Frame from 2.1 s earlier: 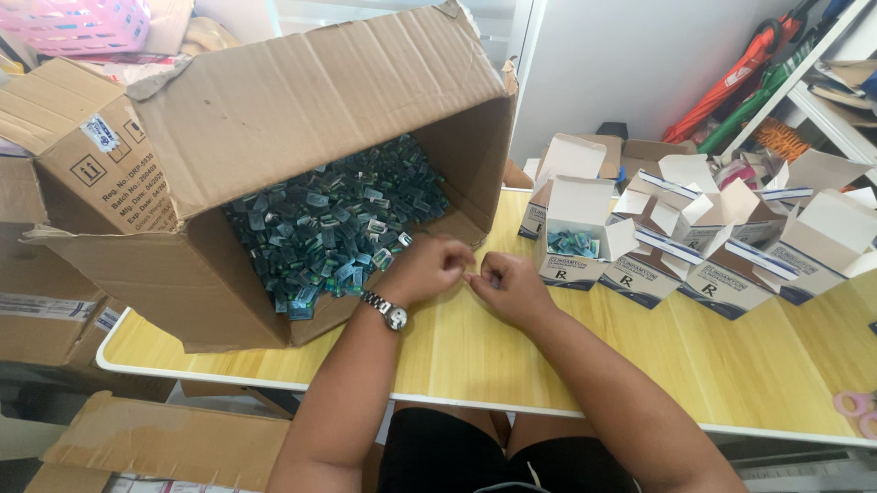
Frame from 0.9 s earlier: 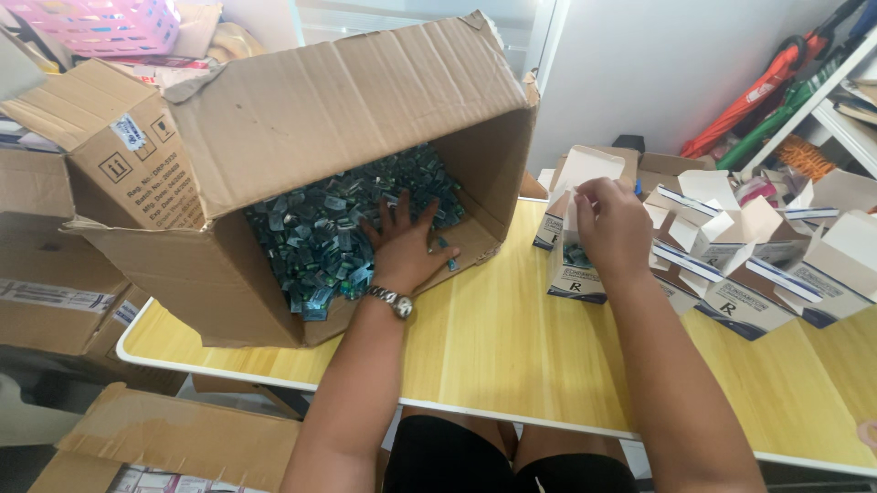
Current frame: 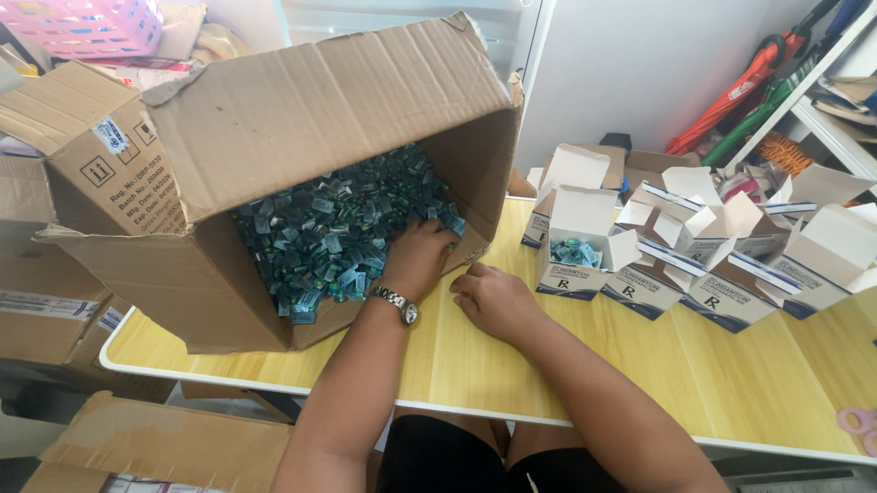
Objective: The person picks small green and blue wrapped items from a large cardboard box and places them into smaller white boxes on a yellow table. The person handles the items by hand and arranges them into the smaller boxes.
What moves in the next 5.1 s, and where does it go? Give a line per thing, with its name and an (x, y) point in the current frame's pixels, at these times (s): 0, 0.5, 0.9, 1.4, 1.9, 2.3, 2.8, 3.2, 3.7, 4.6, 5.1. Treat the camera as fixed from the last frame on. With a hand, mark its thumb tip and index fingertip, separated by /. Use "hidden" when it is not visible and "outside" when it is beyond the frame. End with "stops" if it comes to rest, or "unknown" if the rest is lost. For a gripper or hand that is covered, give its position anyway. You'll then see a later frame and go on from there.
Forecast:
handful of green-blue wrapped items: hidden (473, 279) (475, 281) (475, 287) (475, 291) (478, 283) (491, 276) (493, 278) hidden hidden hidden
left hand: (450, 250)/(456, 240) (471, 288)/(481, 267) (460, 285)/(480, 259) (455, 289)/(470, 268) (460, 281)/(473, 272) (456, 288)/(470, 276) (466, 280)/(492, 250) (459, 272)/(483, 239) (454, 259)/(470, 245) (450, 256)/(465, 245) (447, 230)/(451, 227)
right hand: (459, 299)/(457, 292) (482, 294)/(497, 273) (494, 300)/(481, 264) (491, 300)/(486, 288) (485, 304)/(479, 291) (487, 291)/(488, 284) (494, 265)/(485, 262) (503, 243)/(493, 263) (484, 262)/(476, 267) (468, 306)/(480, 302) (496, 271)/(495, 266)

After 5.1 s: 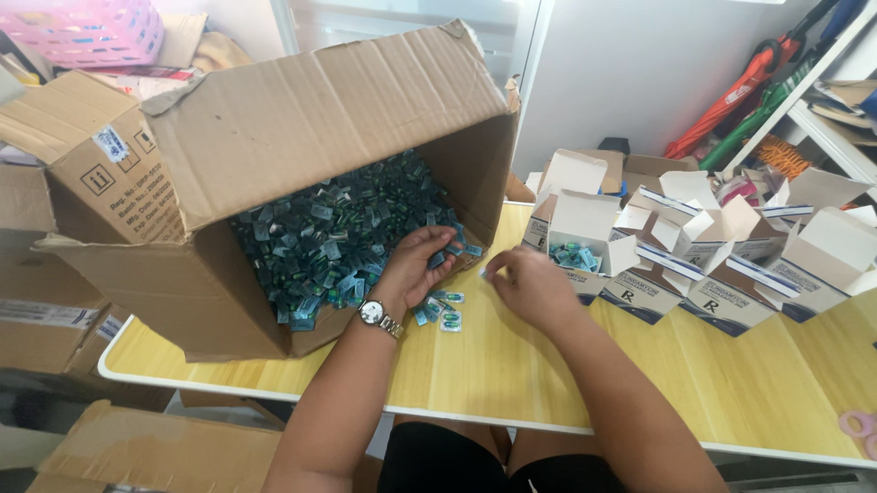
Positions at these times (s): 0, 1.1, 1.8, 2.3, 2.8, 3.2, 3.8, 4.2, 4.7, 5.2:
handful of green-blue wrapped items: hidden hidden (456, 274) (477, 271) (528, 262) (575, 255) hidden hidden hidden hidden
handful of green-blue wrapped items: (441, 310) (441, 310) (441, 310) (441, 310) (441, 310) (437, 311) (472, 310) (486, 315) (482, 304) (497, 313)
left hand: (446, 238)/(450, 235) (419, 231)/(424, 217) (445, 229)/(455, 224) (420, 220)/(429, 219) (409, 214)/(415, 212) (402, 213)/(408, 210) (433, 227)/(436, 223) (477, 316)/(479, 291) (477, 304)/(472, 298) (477, 278)/(476, 275)
right hand: (495, 278)/(494, 273) (468, 249)/(452, 236) (470, 252)/(453, 252) (477, 259)/(473, 249) (553, 233)/(559, 231) (434, 316)/(433, 288) (470, 314)/(460, 301) (504, 335)/(488, 288) (493, 311)/(493, 301) (490, 278)/(486, 277)

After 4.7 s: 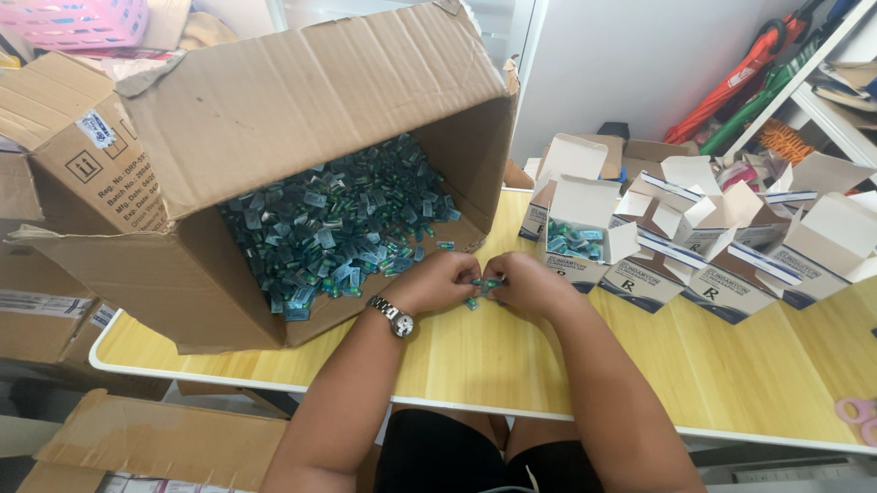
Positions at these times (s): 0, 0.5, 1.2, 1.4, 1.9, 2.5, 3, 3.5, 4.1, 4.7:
small white Rx box: (575, 253) (575, 253) (575, 253) (575, 253) (589, 254) (607, 272) (600, 273) (593, 268) (592, 268) (770, 299)
handful of green-blue wrapped items: (480, 290) (499, 297) stops
left hand: (475, 291)/(470, 284) (475, 264)/(473, 261) (486, 282)/(486, 252) (522, 281)/(522, 231) (568, 272)/(551, 223) (583, 298)/(575, 247) (571, 283)/(567, 245) (568, 283)/(573, 236) (555, 244)/(562, 239) (514, 212)/(524, 224)
right hand: (491, 297)/(491, 287) (488, 264)/(484, 263) (556, 267)/(570, 265) (612, 273)/(638, 253) (619, 237)/(620, 232) (625, 243)/(634, 227) (620, 265)/(614, 234) (601, 275)/(604, 264) (571, 293)/(598, 266) (741, 337)/(817, 317)

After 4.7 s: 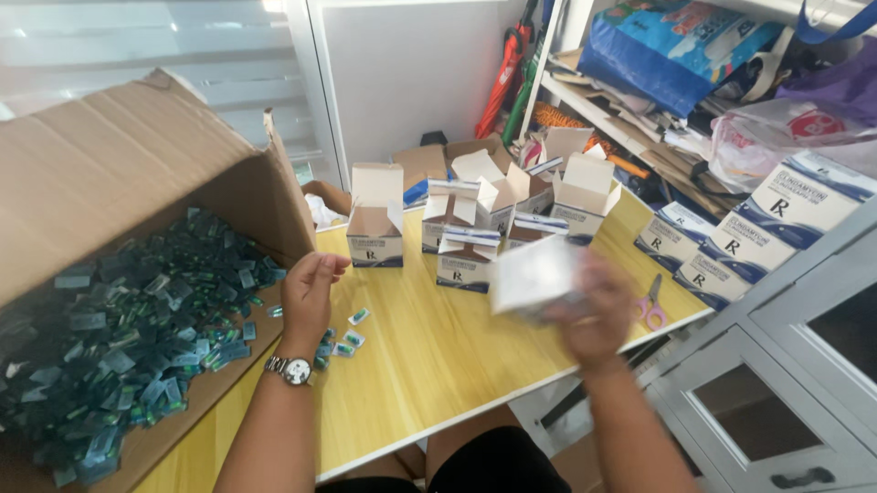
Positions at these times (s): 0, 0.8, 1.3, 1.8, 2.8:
small white Rx box: (537, 278) (626, 275) stops
small white Rx box: (466, 260) (466, 260) (444, 268) (396, 288) (409, 285)
left hand: (330, 259)/(347, 266) (322, 251)/(321, 256) (347, 287)/(347, 283) (400, 303)/(401, 273) (417, 305)/(416, 259)
right hand: (540, 312)/(577, 278) (503, 264)/(506, 260) (448, 282)/(447, 259) (415, 302)/(408, 272) (446, 260)/(440, 257)

